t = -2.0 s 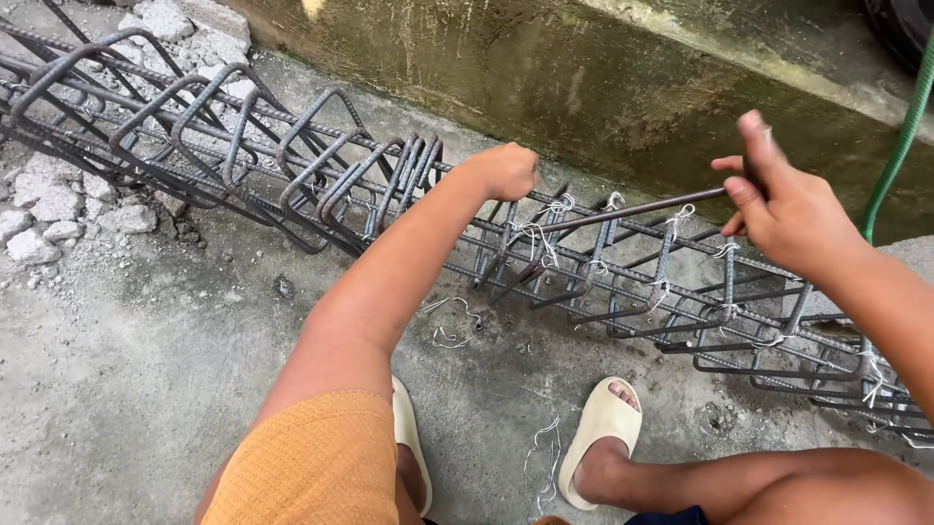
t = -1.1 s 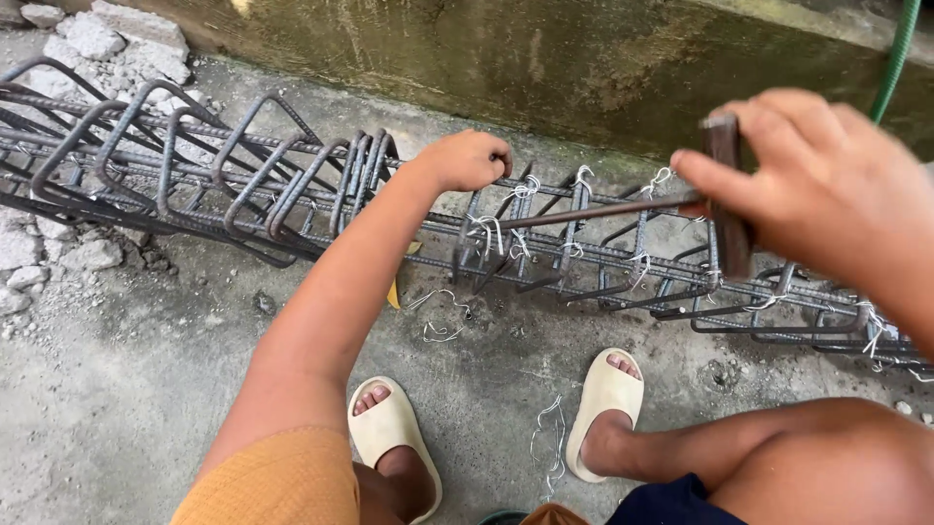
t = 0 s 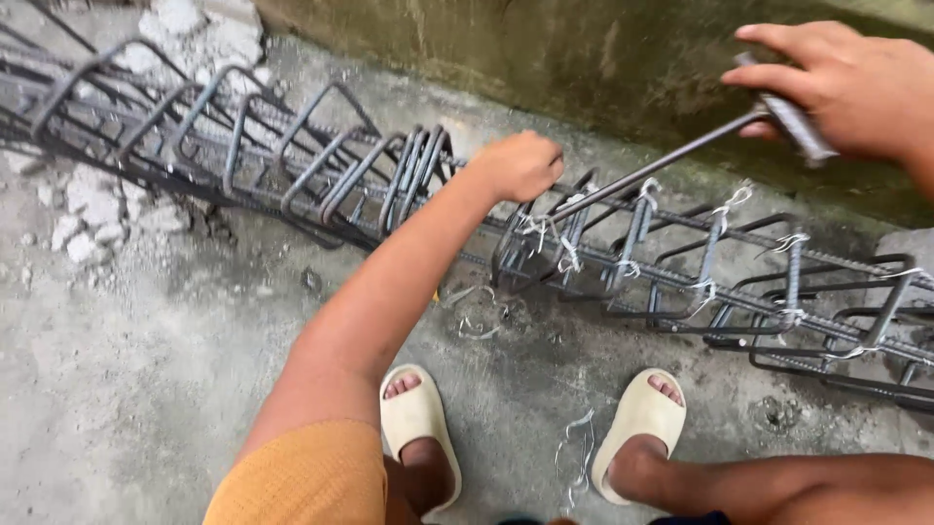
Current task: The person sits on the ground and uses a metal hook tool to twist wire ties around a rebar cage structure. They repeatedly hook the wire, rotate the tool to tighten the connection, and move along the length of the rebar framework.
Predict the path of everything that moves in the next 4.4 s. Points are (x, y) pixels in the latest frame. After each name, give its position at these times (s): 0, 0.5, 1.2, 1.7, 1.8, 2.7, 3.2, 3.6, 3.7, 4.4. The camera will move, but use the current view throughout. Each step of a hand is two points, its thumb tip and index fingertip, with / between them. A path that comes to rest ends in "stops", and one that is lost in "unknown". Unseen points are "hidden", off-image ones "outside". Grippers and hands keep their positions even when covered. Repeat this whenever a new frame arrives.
T-handled metal hook tool: (686, 149) (699, 234) (655, 299) (657, 287) (653, 289) (660, 280) (658, 286) (663, 282) (670, 283) (650, 309)
square rebar stirrup: (511, 241) (505, 244) (511, 236) (527, 230) (525, 228) (514, 232) (521, 228) (516, 230) (522, 223) (519, 231)
left hand: (553, 163)/(545, 171) (553, 161)/(542, 177) (523, 186)/(528, 165) (505, 266)/(491, 209) (509, 254)/(486, 212) (497, 279)/(517, 171) (498, 269)/(548, 175) (502, 273)/(541, 173) (505, 271)/(539, 173) (494, 272)/(540, 178)
right hand: (750, 135)/(738, 69) (761, 241)/(784, 201) (733, 339)/(737, 314) (731, 333)/(732, 306) (733, 338)/(727, 304) (771, 319)/(739, 281) (769, 325)/(735, 286) (762, 323)/(740, 289) (752, 331)/(746, 295) (713, 358)/(727, 341)

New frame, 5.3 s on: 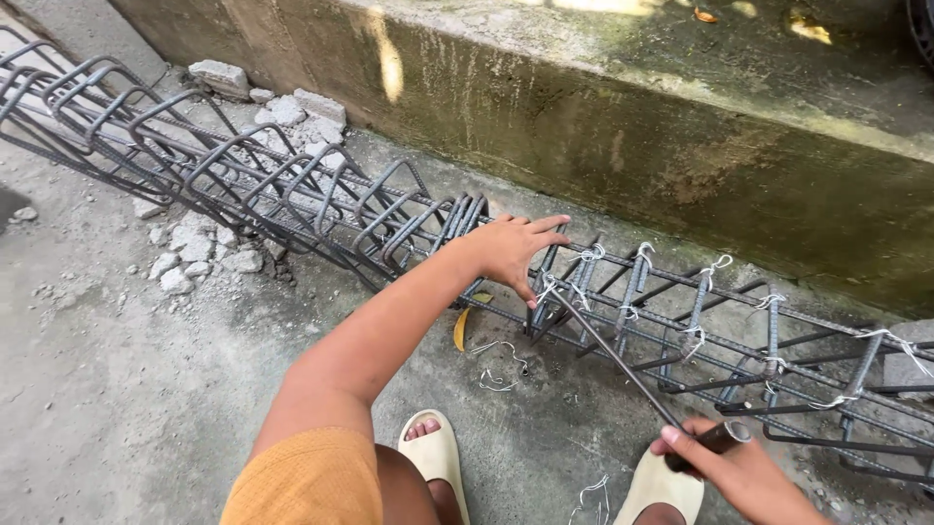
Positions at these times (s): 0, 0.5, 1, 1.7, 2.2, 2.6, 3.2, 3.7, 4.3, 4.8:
T-handled metal hook tool: (635, 379) (630, 364) (626, 350) (652, 297) (622, 274) (589, 198) (604, 158) (606, 216) (642, 186) (688, 217)
square rebar stirrup: (544, 280) (535, 292) (543, 293) (523, 313) (523, 313) (538, 279) (527, 262) (532, 256) (528, 273) (544, 273)
left hand: (527, 312)/(567, 239) (542, 298)/(576, 233) (538, 305)/(583, 233) (635, 311)/(624, 318) (612, 297)/(606, 276) (550, 294)/(548, 224) (544, 301)/(542, 227) (541, 303)/(540, 232) (539, 310)/(565, 230) (546, 312)/(545, 231)

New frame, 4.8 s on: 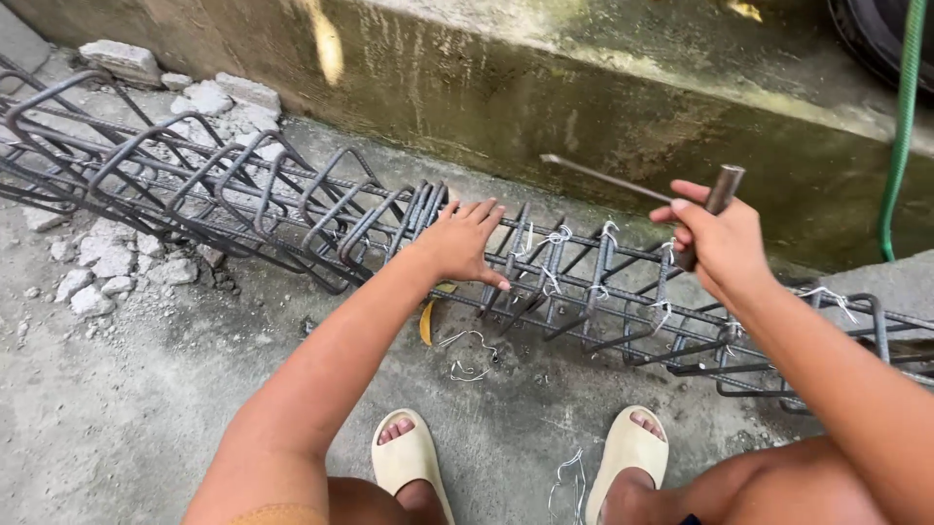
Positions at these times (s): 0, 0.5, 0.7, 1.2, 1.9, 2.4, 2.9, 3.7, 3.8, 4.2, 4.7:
T-handled metal hook tool: (642, 191) (638, 211) (604, 191) (740, 183) (790, 276) (736, 314) (644, 316) (633, 307) (632, 307) (614, 301) (628, 304)
square rebar stirrup: (506, 258) (514, 254) (513, 258) (506, 260) (537, 264) (519, 269) (519, 273) (515, 269) (515, 269) (514, 268) (507, 274)
left hand: (509, 296)/(501, 214) (515, 284)/(488, 293) (511, 288)/(489, 297) (505, 242)/(494, 247) (527, 273)/(518, 267) (493, 278)/(453, 298) (505, 280)/(487, 318) (512, 283)/(495, 318) (512, 283)/(496, 316) (516, 287)/(504, 319) (517, 284)/(504, 324)
right hand: (677, 212)/(675, 192) (621, 202)/(615, 187) (621, 205)/(616, 188) (845, 250)/(826, 205) (875, 344)/(864, 304) (798, 373)/(788, 340) (701, 380)/(696, 347) (691, 349)/(674, 341) (688, 348)/(671, 340) (656, 347)/(644, 333) (694, 354)/(678, 339)

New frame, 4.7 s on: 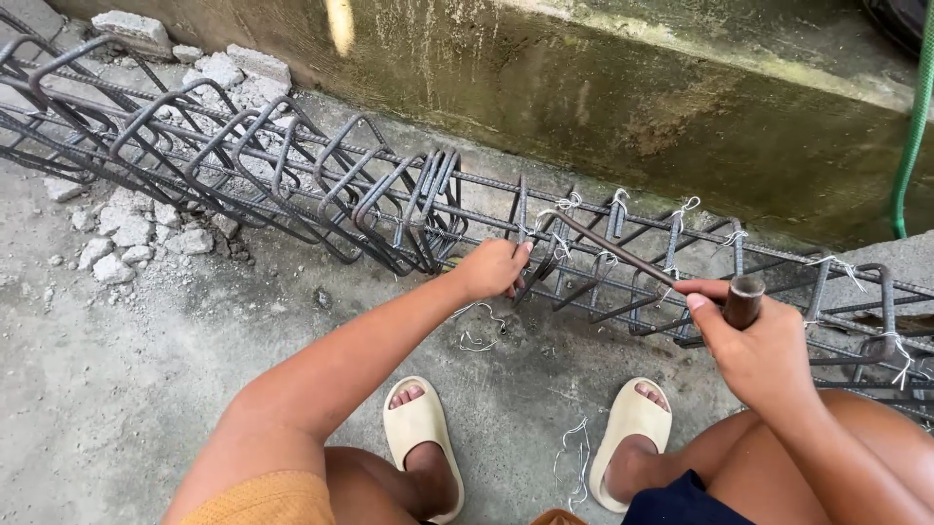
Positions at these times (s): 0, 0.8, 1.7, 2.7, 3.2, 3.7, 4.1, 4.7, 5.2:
T-handled metal hook tool: (635, 260) (628, 261) (652, 255) (753, 289) (771, 302) (768, 298) (763, 303) (755, 295) (727, 280)
square rebar stirrup: (518, 233) (517, 234) (518, 234) (488, 242) (474, 241) (481, 245) (484, 244) (487, 243) (495, 239)
left hand: (527, 248)/(514, 288) (526, 250)/(510, 288) (527, 249)/(506, 287) (531, 210)/(519, 195) (508, 217)/(510, 200) (525, 215)/(514, 201) (529, 217)/(513, 200) (530, 220)/(520, 182) (523, 210)/(521, 164)
right hand: (698, 306)/(683, 293) (680, 300)/(666, 292) (709, 302)/(699, 288) (819, 351)/(813, 324) (839, 379)/(837, 348) (837, 375)/(836, 344) (828, 375)/(828, 346) (817, 362)/(818, 332) (793, 346)/(790, 319)

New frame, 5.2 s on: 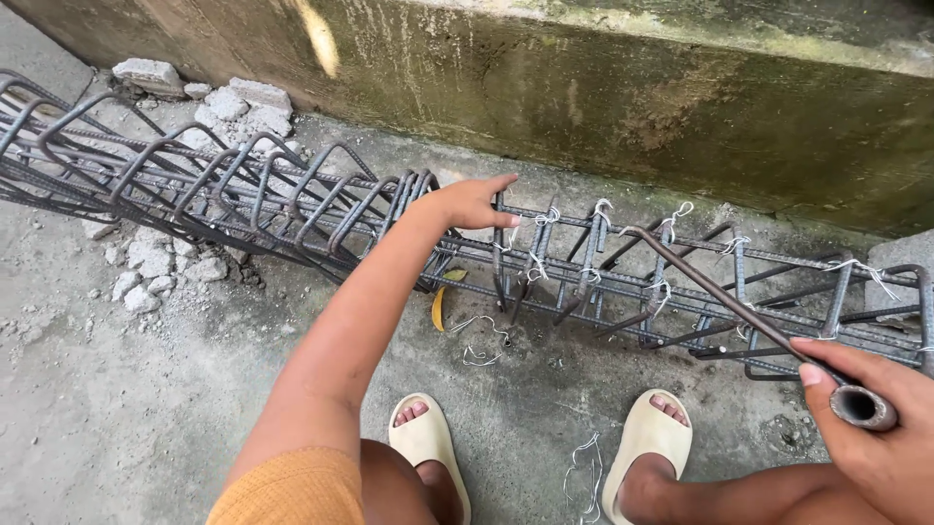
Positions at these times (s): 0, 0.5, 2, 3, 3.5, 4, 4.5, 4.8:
T-handled metal hook tool: (730, 302) (705, 299) (681, 306) (680, 302) (797, 268) (757, 435) (699, 410) (669, 429)
bent piece of tie wire: (479, 357) (479, 357) (479, 357) (479, 357) (484, 352) (488, 348) (488, 366) (513, 388)
left hand: (515, 223)/(514, 173) (519, 213)/(507, 200) (501, 284)/(503, 228) (505, 274)/(504, 237) (546, 375)/(538, 367) (479, 341)/(477, 342) (477, 367)/(475, 369) (521, 381)/(511, 378)
right hand: (807, 381)/(804, 348) (780, 372)/(783, 338) (755, 374)/(748, 342) (741, 361)/(735, 331) (912, 380)/(912, 352) (823, 451)/(808, 407) (777, 447)/(722, 391) (729, 442)/(690, 408)

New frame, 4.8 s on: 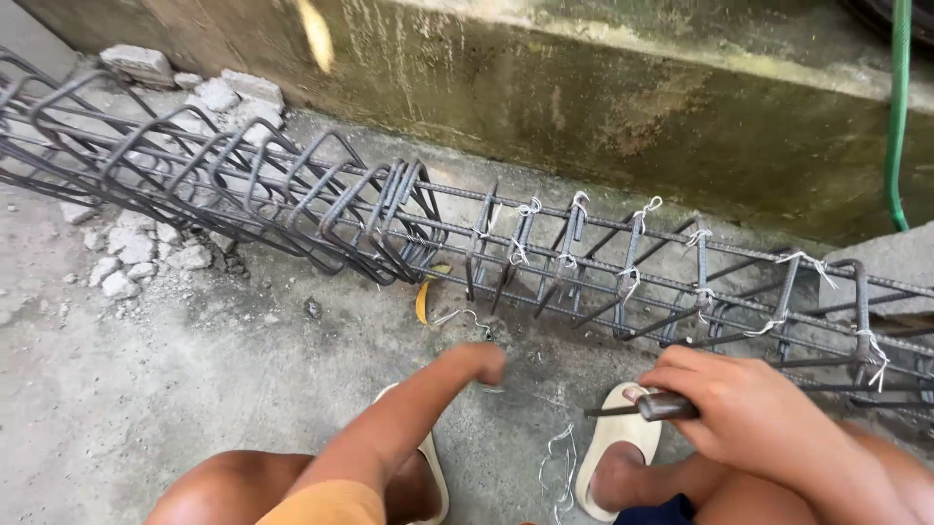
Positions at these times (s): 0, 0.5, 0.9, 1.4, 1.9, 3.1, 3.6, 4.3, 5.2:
T-handled metal hook tool: (628, 410) (534, 427) (529, 431) (620, 384) (534, 472) (567, 401) (583, 230) (503, 222) (444, 171)
bent piece of tie wire: (490, 385) (542, 423) (559, 404) (569, 405) (565, 411) (540, 393) (458, 237) (474, 229) (490, 164)
left hand: (499, 379)/(489, 376) (520, 426)/(545, 410) (538, 449)/(550, 418) (541, 431)/(531, 452) (554, 403)/(544, 433) (527, 394)/(506, 413) (444, 252)/(437, 233) (448, 259)/(468, 230) (468, 172)/(487, 196)
right hand: (681, 420)/(647, 389) (588, 423)/(571, 378) (593, 406)/(594, 383) (599, 401)/(600, 385) (584, 431)/(572, 408) (595, 397)/(599, 371) (624, 221)/(600, 208) (515, 198)/(483, 175) (595, 194)/(571, 158)

